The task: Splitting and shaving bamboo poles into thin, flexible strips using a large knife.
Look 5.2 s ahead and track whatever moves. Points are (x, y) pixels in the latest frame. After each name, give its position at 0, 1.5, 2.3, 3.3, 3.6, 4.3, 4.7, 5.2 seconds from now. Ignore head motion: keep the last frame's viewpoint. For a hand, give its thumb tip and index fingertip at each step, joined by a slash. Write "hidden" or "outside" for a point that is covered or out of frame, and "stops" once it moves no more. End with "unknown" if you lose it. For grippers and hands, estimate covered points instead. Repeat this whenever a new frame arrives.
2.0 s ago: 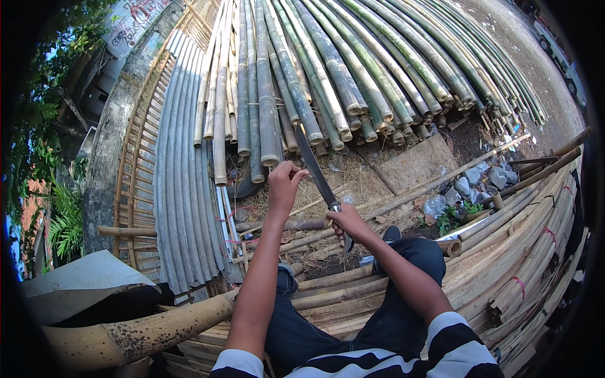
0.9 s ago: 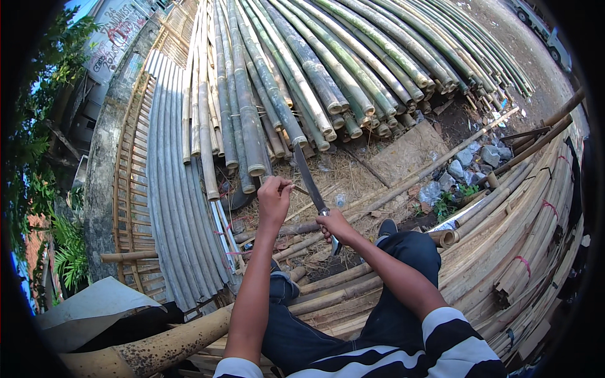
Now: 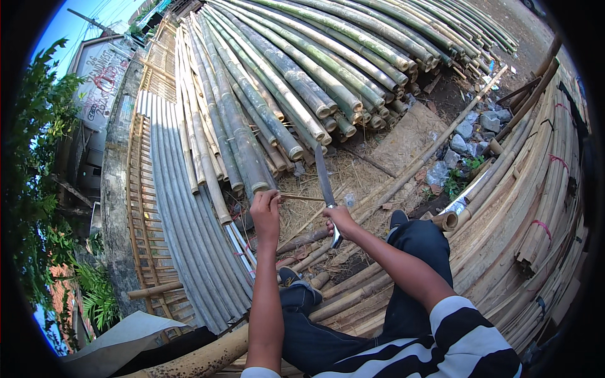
large machete knife: (326, 189) (314, 210) (305, 200) (291, 199) (302, 198) (296, 193) (304, 196) (299, 198)
short thin bamboo strip: (301, 198) (300, 200) (280, 199) (278, 198) (289, 199) (289, 201) (291, 199) (285, 202)
left hand: (276, 197)/(276, 192) (263, 199)/(262, 199) (264, 200)/(263, 196) (275, 197)/(272, 194) (280, 196)/(276, 194) (287, 202)/(284, 201) (284, 201)/(282, 199) (274, 200)/(272, 198)
right hand: (323, 214)/(326, 215) (315, 235)/(318, 239) (312, 225)/(319, 230) (308, 230)/(316, 230) (316, 226)/(321, 226) stops

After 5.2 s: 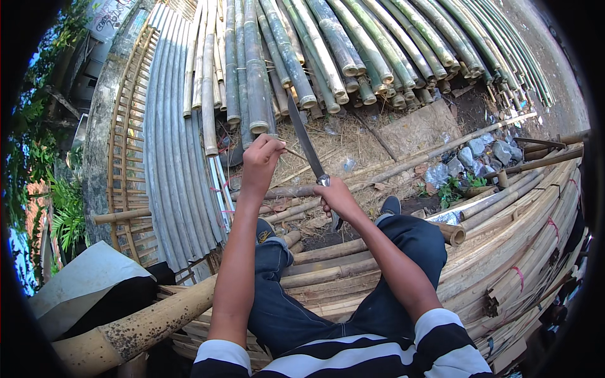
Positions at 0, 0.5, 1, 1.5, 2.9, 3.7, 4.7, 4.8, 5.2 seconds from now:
large machete knife: (309, 152) (305, 158) (304, 149) (296, 147) (309, 158) (302, 150) (317, 169) (310, 155) (315, 154)
short thin bamboo strip: (295, 153) (293, 155) (296, 155) (295, 157) (301, 157) (296, 158) (295, 165) (291, 165) (297, 164)
left hand: (283, 147)/(282, 145) (284, 152)/(282, 150) (289, 154)/(287, 154) (289, 158)/(288, 156) (289, 154)/(287, 153) (289, 155)/(288, 153) (292, 144)/(287, 143) (290, 143)/(285, 142) (299, 146)/(294, 144)

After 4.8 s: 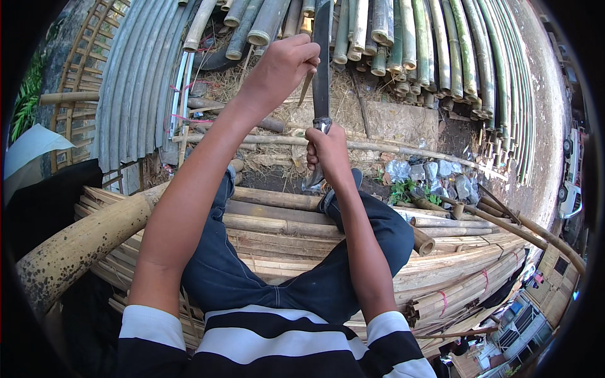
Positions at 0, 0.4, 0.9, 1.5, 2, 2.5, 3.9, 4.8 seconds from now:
large machete knife: (321, 90) (329, 92) (329, 91) (323, 97) (315, 85) (312, 78) (307, 81) (297, 92)
short thin bamboo strip: (305, 89) (313, 92) (321, 93) (325, 84) (321, 87) (328, 94) (323, 90) hidden
left hand: (317, 65)/(314, 60) (326, 73)/(324, 68) (324, 76)/(321, 69) (317, 73)/(315, 69) (307, 68)/(304, 65) (301, 67)/(298, 65) (288, 52)/(283, 51) (283, 45)/(277, 39)
right hand: (308, 135)/(315, 140) (313, 135)/(319, 141) (309, 135)/(315, 140) (305, 134)/(310, 142) (297, 132)/(301, 140) (296, 131)/(297, 144) (298, 133)/(297, 139) (285, 123)/(287, 125)

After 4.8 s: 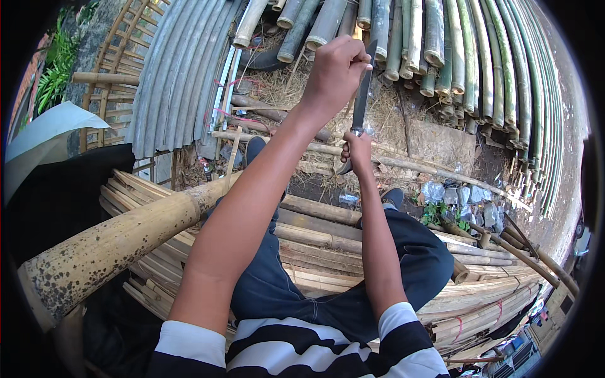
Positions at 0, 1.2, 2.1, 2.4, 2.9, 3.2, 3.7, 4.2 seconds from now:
large machete knife: (360, 106) (357, 90) (436, 88) (417, 106) (403, 99) (384, 96) (368, 121) (373, 162)
short thin bamboo strip: hidden (346, 81) (365, 100) (365, 100) (361, 93) (355, 79) (354, 88) (360, 93)
left hand: (367, 62)/(363, 55) (355, 62)/(353, 57) (379, 76)/(385, 70) (384, 80)/(386, 72) (367, 67)/(373, 58) (369, 69)/(375, 63) (363, 69)/(363, 65) (358, 64)/(359, 60)
right hand: (345, 136)/(347, 138) (335, 127)/(339, 135) (420, 131)/(424, 137) (405, 146)/(407, 154) (388, 137)/(388, 145) (371, 143)/(376, 148) (356, 153)/(361, 164) (365, 182)/(367, 177)

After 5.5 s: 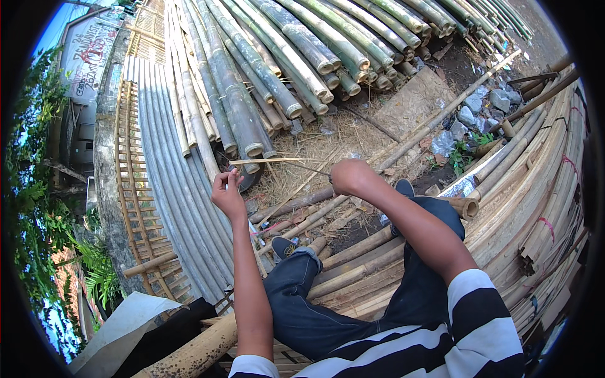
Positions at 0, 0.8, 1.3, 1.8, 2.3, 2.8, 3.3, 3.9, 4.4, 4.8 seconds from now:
large machete knife: (314, 170) (358, 135) (353, 151) (344, 138) (336, 148) (336, 155) (316, 138) (296, 102) (295, 108) (328, 78)
short thin bamboo strip: (267, 161) (314, 149) stops
long thin bamboo strip: (258, 258) (258, 258) (258, 258) (258, 258) (278, 282) (275, 273) (262, 287) (277, 245) (303, 244) (316, 226)
left hand: (233, 171)/(232, 171) (310, 164)/(305, 160) (331, 201)/(330, 202) (278, 299)/(270, 298) (301, 321)/(289, 319) (292, 319)/(291, 316) (278, 317)/(266, 309) (293, 287)/(296, 267) (322, 282)/(326, 261) (332, 333)/(347, 315)
right hand: (343, 190)/(344, 184) (374, 163)/(386, 157) (371, 174)/(387, 168) (362, 157)/(377, 153) (353, 165)/(367, 161) (353, 167)/(368, 163) (334, 160)/(352, 158) (298, 158)/(300, 153) (294, 170)/(294, 156) (314, 132)/(315, 123)

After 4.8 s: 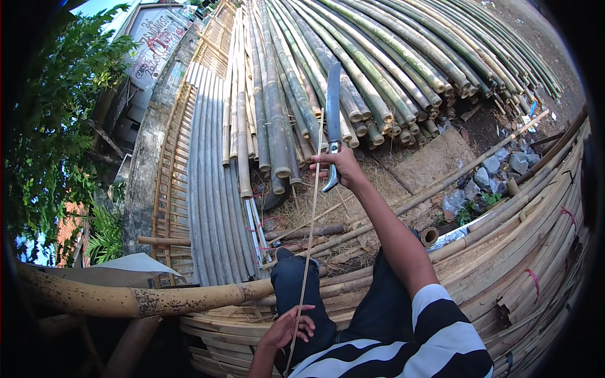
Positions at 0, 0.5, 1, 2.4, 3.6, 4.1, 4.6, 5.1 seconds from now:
large machete knife: (333, 123) (362, 109) (369, 107) (320, 127) (336, 116) (341, 115) (328, 123) (330, 130)
long thin bamboo strip: (310, 236) (307, 208) (291, 159) (302, 168) (319, 170) (313, 151) (313, 154) (318, 180)
left hand: (291, 312)/(311, 308) (269, 283)/(274, 294) (285, 194)/(290, 202) (298, 191)/(310, 193) (309, 208)/(317, 212) (305, 198)/(309, 203) (307, 201)/(309, 202) (312, 204)/(312, 207)
right hand: (316, 157)/(320, 152) (343, 136)/(349, 133) (348, 134)/(357, 133) (315, 166)/(324, 162) (327, 153)/(336, 149) (324, 152)/(334, 148) (319, 160)/(329, 155) (322, 167)/(331, 161)

